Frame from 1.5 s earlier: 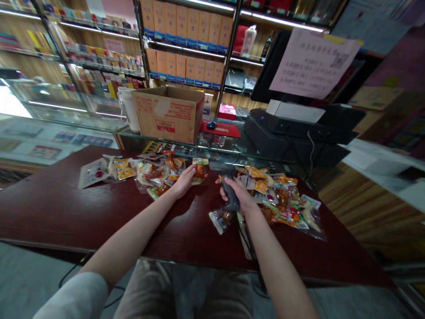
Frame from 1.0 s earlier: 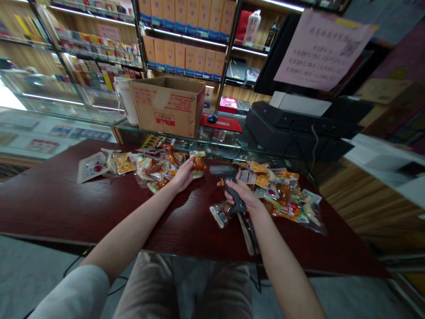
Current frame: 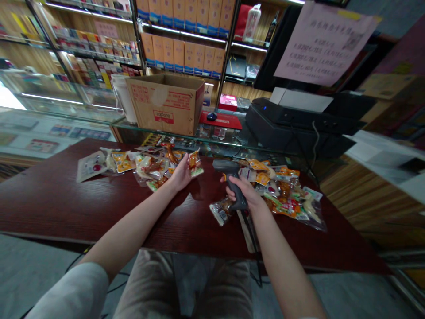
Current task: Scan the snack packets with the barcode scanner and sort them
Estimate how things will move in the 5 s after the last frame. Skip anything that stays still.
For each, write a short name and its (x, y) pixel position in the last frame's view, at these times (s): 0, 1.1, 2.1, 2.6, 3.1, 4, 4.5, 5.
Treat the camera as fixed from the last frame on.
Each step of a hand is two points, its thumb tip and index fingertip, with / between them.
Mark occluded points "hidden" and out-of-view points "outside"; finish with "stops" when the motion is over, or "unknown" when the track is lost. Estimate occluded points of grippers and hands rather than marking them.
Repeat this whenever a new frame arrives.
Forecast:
gray barcode scanner: (232, 178) (229, 182) (276, 181) (274, 183) (249, 169) (244, 167) (237, 176) (239, 176)
green-edged brown meat packet: (194, 163) (182, 162) (189, 170) (189, 170) (189, 170) hidden hidden hidden
clear dark meat packet: (222, 210) (222, 210) (222, 210) (221, 187) (215, 168) (204, 157) (205, 158) (205, 161)
left hand: (188, 154)/(198, 158) (183, 151)/(200, 155) (227, 186)/(221, 183) (227, 185)/(220, 181) (215, 165)/(211, 163) (203, 153)/(200, 152) (204, 154)/(199, 153) (205, 159)/(202, 150)
right hand: (229, 177)/(225, 179) (225, 183)/(222, 184) (273, 177)/(272, 180) (270, 178)/(267, 182) (247, 167)/(244, 167) (239, 161)/(235, 162) (232, 176)/(231, 176) (234, 175)/(232, 176)

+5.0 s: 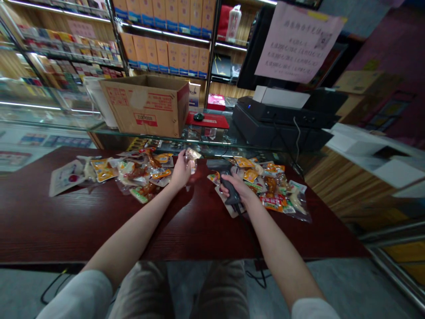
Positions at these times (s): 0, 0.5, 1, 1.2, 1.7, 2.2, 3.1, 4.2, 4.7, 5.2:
gray barcode scanner: (226, 176) (240, 173) (249, 171) (250, 171) (238, 172) (225, 176) (232, 175) (255, 180) (247, 177) (233, 174)
clear dark meat packet: (191, 163) (182, 167) (174, 171) (174, 171) hidden hidden hidden hidden hidden hidden
green-edged drumstick packet: (213, 178) (213, 178) (213, 178) (226, 175) (196, 167) (187, 168) (177, 164) (176, 170) stops
large white pouch with red logo: (231, 203) (231, 203) (231, 203) (231, 203) (231, 203) (231, 203) (231, 203) (223, 184) (208, 164) (187, 167)
left hand: (191, 161)/(188, 152) (194, 174)/(194, 170) (216, 177)/(214, 167) (223, 179)/(221, 173) (191, 162)/(198, 163) (189, 166)/(190, 160) (178, 170)/(184, 162) (222, 187)/(215, 173) (206, 173)/(201, 149) (184, 172)/(183, 151)
right hand: (220, 175)/(219, 177) (236, 168)/(235, 169) (243, 166)/(240, 169) (244, 166)/(241, 169) (233, 170)/(228, 173) (221, 176)/(216, 177) (229, 176)/(224, 177) (253, 179)/(248, 178) (242, 176)/(238, 176) (228, 175)/(227, 174)

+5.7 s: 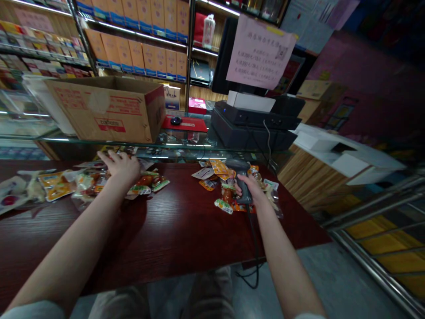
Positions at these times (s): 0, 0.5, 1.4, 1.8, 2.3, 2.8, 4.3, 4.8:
gray barcode scanner: (242, 177) (241, 179) (200, 183) (211, 179) (245, 176) (241, 177) hidden (233, 176)
large white pouch with red logo: (146, 172) (133, 169) (133, 169) hidden hidden hidden hidden hidden
white pouch with red logo: (203, 173) (207, 174) (167, 176) (137, 168) (128, 169) stops
orange snack packet: (220, 167) (220, 167) (220, 167) (220, 167) (220, 167) (211, 162) (147, 173) (147, 173)
right hand: (236, 175)/(234, 176) (236, 177)/(233, 179) (193, 185)/(194, 183) (205, 179)/(205, 177) (239, 171)/(235, 172) (234, 172)/(233, 171) unknown

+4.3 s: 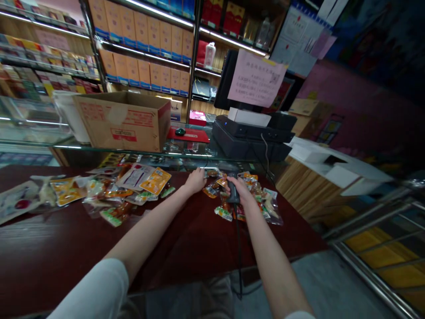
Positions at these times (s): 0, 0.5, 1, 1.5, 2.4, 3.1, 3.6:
gray barcode scanner: hidden (235, 184) (215, 184) (196, 192) (235, 178) (244, 182) (217, 187)
small clear meat packet: (211, 173) (211, 172) (185, 171) (168, 175) (181, 166) (161, 174) hidden
left hand: (204, 179)/(204, 174) (209, 174)/(209, 175) (184, 171)/(185, 174) (167, 176)/(170, 177) (192, 175)/(191, 171) (218, 184)/(212, 177) unknown

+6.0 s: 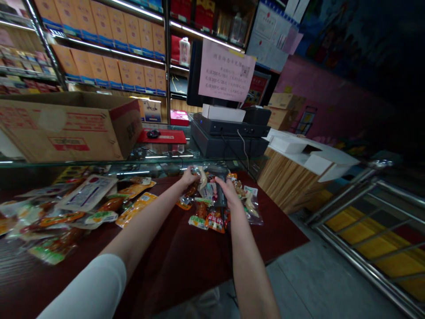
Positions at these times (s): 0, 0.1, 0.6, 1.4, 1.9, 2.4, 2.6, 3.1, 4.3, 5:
gray barcode scanner: (220, 184) (219, 184) (200, 190) (192, 193) (192, 193) (197, 190) (209, 186) (215, 185) (206, 191) (196, 194)
clear pale chicken-foot packet: (201, 178) (199, 176) (159, 187) (155, 179) (157, 181) (138, 181) (128, 181) hidden (150, 187) hidden
long orange-red meat packet: (188, 197) (188, 197) (188, 197) (188, 197) (188, 197) (188, 197) (188, 197) (188, 197) (176, 187) (156, 166)
left hand: (203, 177)/(198, 168) (200, 176)/(194, 166) (160, 173)/(159, 174) (163, 183)/(161, 176) (161, 184)/(161, 180) unknown
right hand: (214, 176)/(213, 180) (213, 177)/(212, 180) (194, 185)/(192, 187) (185, 190)/(185, 191) (185, 191)/(186, 191) (190, 187)/(189, 189) (201, 182)/(203, 181) (207, 179)/(207, 181) (199, 188)/(198, 190) (188, 190)/(190, 188)

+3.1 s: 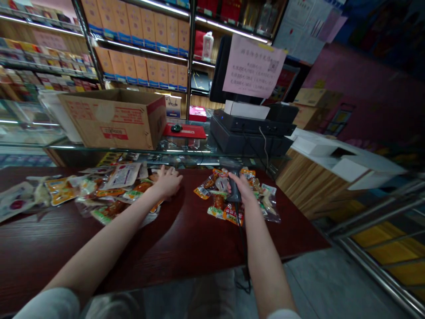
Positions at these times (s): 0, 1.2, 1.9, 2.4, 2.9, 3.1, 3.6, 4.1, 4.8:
gray barcode scanner: (234, 179) (225, 183) (216, 185) (219, 183) (228, 180) (240, 179) (250, 180) (247, 183) (207, 180)
long orange-red meat packet: (207, 185) (196, 177) (180, 157) (180, 162) (167, 175) (161, 176) (161, 176) (161, 176) hidden
small white pouch with red logo: hidden hidden hidden hidden (224, 184) (224, 184) (237, 185) (234, 175) (162, 169)
left hand: (179, 185)/(182, 181) (206, 178)/(200, 174) (187, 153)/(182, 151) (184, 165)/(183, 160) (188, 182)/(187, 175) (178, 186)/(180, 178) (222, 183)/(219, 175) (221, 173)/(214, 170) (174, 165)/(172, 163)
right hand: (227, 173)/(226, 175) (219, 180)/(217, 182) (209, 181)/(210, 180) (213, 179)/(211, 181) (222, 176)/(221, 178) (232, 174)/(233, 177) (243, 175)/(243, 177) (243, 178)/(241, 180) (199, 176)/(201, 177)

